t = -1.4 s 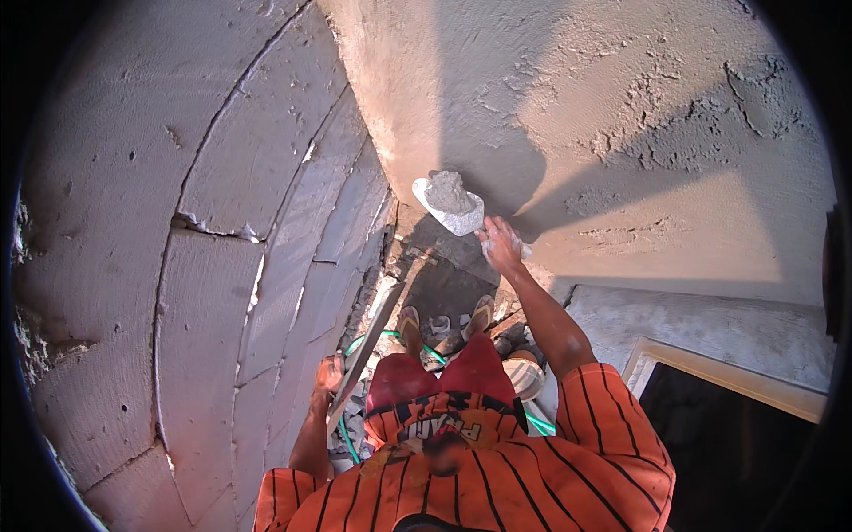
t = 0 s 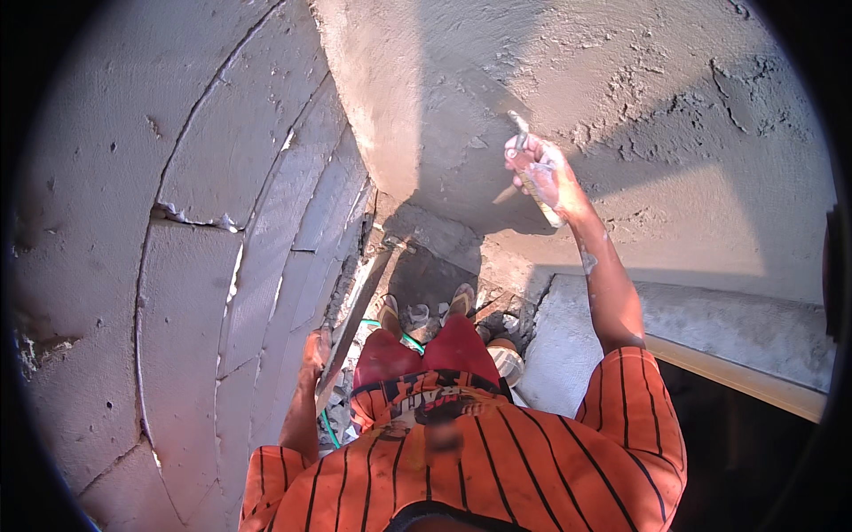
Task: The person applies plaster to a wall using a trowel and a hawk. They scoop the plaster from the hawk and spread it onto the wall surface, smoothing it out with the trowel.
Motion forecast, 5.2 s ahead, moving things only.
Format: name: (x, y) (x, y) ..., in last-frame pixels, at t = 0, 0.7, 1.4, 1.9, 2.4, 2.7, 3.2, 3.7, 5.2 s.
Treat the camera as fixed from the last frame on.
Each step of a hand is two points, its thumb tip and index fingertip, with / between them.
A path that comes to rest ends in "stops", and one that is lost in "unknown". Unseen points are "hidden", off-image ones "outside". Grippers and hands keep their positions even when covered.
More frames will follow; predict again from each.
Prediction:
metal trowel with pale handle: (509, 114) (540, 116) (499, 268) (466, 266) (472, 270) (469, 263) (469, 269) hidden (509, 240)
long rectangular plastering hawk: (354, 323) (350, 284) (424, 281) (439, 321) (402, 276) (395, 252) (381, 220) (360, 193) (338, 218)
left hand: (327, 328)/(328, 339) (323, 280)/(329, 290) (399, 248)/(419, 250) (421, 293)/(436, 297) (391, 276)/(401, 274) (392, 266)/(397, 263) (391, 237)/(383, 226) (356, 200)/(345, 186) (344, 232)/(340, 224)
right hand: (509, 151)/(509, 154) (536, 161)/(542, 169) (514, 307)/(525, 295) (481, 293)/(487, 289) (485, 289)/(491, 285) (474, 285)/(481, 279) (477, 288)/(484, 281) (459, 270)/(465, 264) (513, 262)/(522, 259)

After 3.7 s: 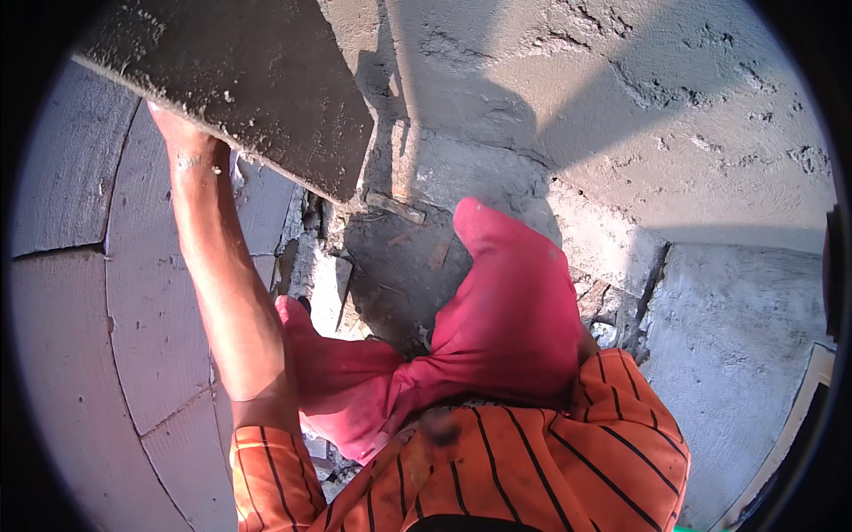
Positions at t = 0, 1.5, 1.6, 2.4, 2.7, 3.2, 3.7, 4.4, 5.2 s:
metal trowel with pale handle: hidden (606, 177) (606, 176) (672, 162) (642, 187) (583, 246) (549, 200) (574, 226) (595, 242)
long rectangular plastering hawk: (246, 82) (218, 160) (217, 161) (235, 151) (235, 145) (217, 172) (223, 169) (253, 149) (246, 149)
left hand: (230, 95)/(212, 78) (235, 190)/(231, 175) (235, 190)/(230, 174) (236, 179)/(239, 165) (242, 180)/(244, 166) (226, 203)/(224, 188) (231, 201)/(234, 185) (252, 177)/(260, 166) (241, 187)/(244, 171)
right hand: (511, 247)/(522, 235) (619, 220)/(629, 216) (620, 219)/(631, 217) (678, 210)/(687, 225) (619, 238)/(620, 240) (598, 273)/(604, 263) (559, 227)/(565, 219) (559, 260)/(558, 263) (584, 269)/(589, 265)

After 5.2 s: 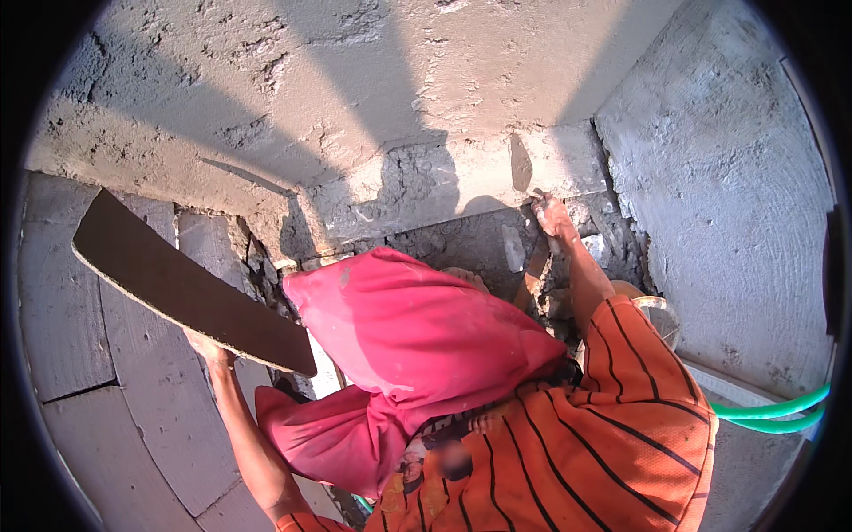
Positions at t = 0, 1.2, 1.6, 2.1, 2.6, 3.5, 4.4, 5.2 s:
metal trowel with pale handle: (522, 173) (490, 136) (493, 123) (503, 132) (505, 116) (412, 197) (470, 92) (448, 16)
long rectangular plastering hawk: (184, 287) (189, 303) (189, 297) (195, 290) (200, 286) (193, 286) (202, 281) (204, 276)
left hand: (194, 314)/(193, 303) (201, 327)/(202, 315) (197, 319)/(202, 309) (199, 314)/(204, 305) (202, 313)/(204, 303) (198, 315)/(206, 305) (203, 311)/(212, 300) (202, 311)/(212, 301)
right hand: (529, 203)/(534, 196) (467, 149)/(467, 152) (449, 132)/(451, 133) (474, 139)/(476, 140) (467, 125)/(469, 125) (412, 228)/(421, 237) (409, 127)/(436, 119) (389, 78)/(424, 52)

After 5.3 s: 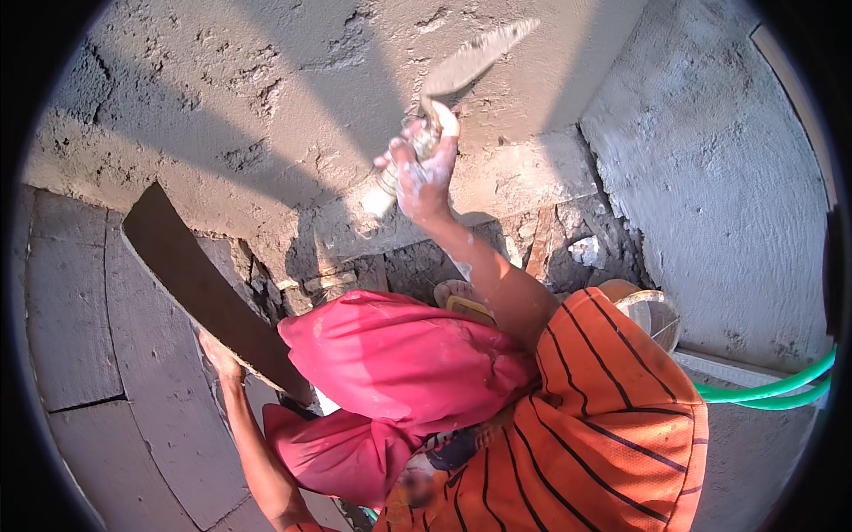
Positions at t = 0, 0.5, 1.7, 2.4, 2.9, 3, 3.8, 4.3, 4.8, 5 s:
metal trowel with pale handle: (455, 74) (463, 190) (420, 212) (454, 208) (453, 189) (450, 188) (416, 159) (428, 173) (399, 169) (395, 165)
long rectangular plastering hawk: (208, 293) (211, 286) (211, 290) (212, 288) (216, 299) (217, 298) (215, 297) (224, 291) (231, 287) (232, 289)
left hand: (206, 324)/(219, 315) (212, 325)/(220, 318) (214, 327)/(228, 324) (207, 326)/(231, 325) (212, 331)/(228, 330) (209, 326)/(229, 326) (205, 331)/(233, 331) (208, 317)/(232, 331) (213, 316)/(227, 336) (212, 315)/(228, 337)
right hand: (399, 143)/(426, 116) (445, 228)/(450, 225) (433, 239)/(435, 240) (486, 229)/(487, 212) (492, 209)/(490, 193) (491, 205)/(488, 189) (465, 174)/(471, 161) (472, 189)/(473, 175) (435, 188)/(438, 174) (433, 184)/(438, 172)

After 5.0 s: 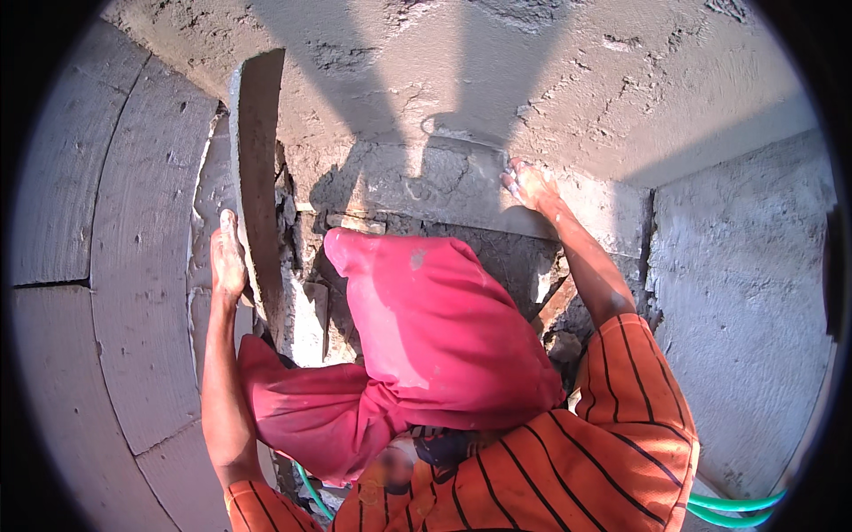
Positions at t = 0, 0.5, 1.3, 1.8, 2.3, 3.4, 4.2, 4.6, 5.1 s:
metal trowel with pale handle: (477, 141) (477, 149) (476, 170) (527, 198) (488, 180) (668, 64) (725, 31) (545, 160) (477, 174)
long rectangular plastering hawk: (257, 193) (268, 189) (263, 189) (255, 202) (260, 200) (284, 178) (293, 175) (290, 171) (266, 199)
left hand: (224, 215)/(230, 244) (231, 208)/(237, 237) (231, 210)/(236, 240) (224, 220)/(229, 247) (230, 215)/(236, 244) (246, 190)/(257, 218) (255, 183)/(262, 214) (249, 192)/(254, 224) (226, 217)/(235, 246)
right hand: (505, 178)/(513, 168) (507, 182)/(515, 172) (518, 203)/(521, 194) (547, 223)/(549, 211) (511, 205)/(516, 192) (696, 124)/(706, 144) (761, 91)/(765, 103) (590, 204)/(599, 185) (498, 207)/(503, 190)

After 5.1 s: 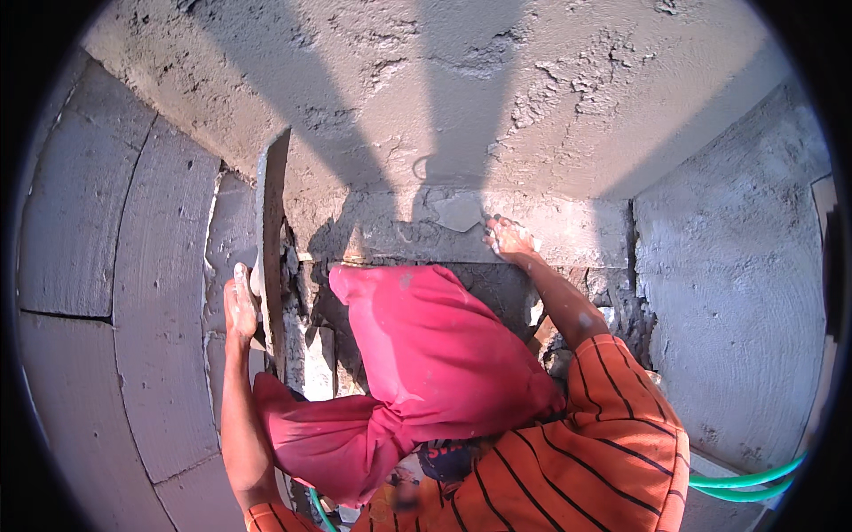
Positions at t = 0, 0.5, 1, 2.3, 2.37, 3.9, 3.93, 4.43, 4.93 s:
metal trowel with pale handle: (462, 211) (570, 145) (649, 69) (433, 222) (434, 222) (615, 19) (616, 15) outside outside
long rectangular plastering hawk: (270, 250) (282, 237) (287, 230) (267, 259) (267, 261) (302, 221) (301, 221) (304, 222) (303, 229)
left hand: (236, 267)/(245, 293) (252, 249)/(262, 277) (253, 245)/(257, 270) (233, 276)/(241, 303) (234, 275)/(242, 302) (264, 240)/(267, 265) (264, 240)/(268, 264) (266, 242)/(273, 266) (267, 244)/(272, 273)
right hand: (485, 240)/(488, 224) (589, 189)/(601, 177) (684, 113)/(692, 123) (459, 244)/(457, 227) (463, 241)/(460, 225) (673, 72)/(685, 72) (678, 66)/(689, 67) (727, 32)/(733, 44) (702, 62)/(721, 71)

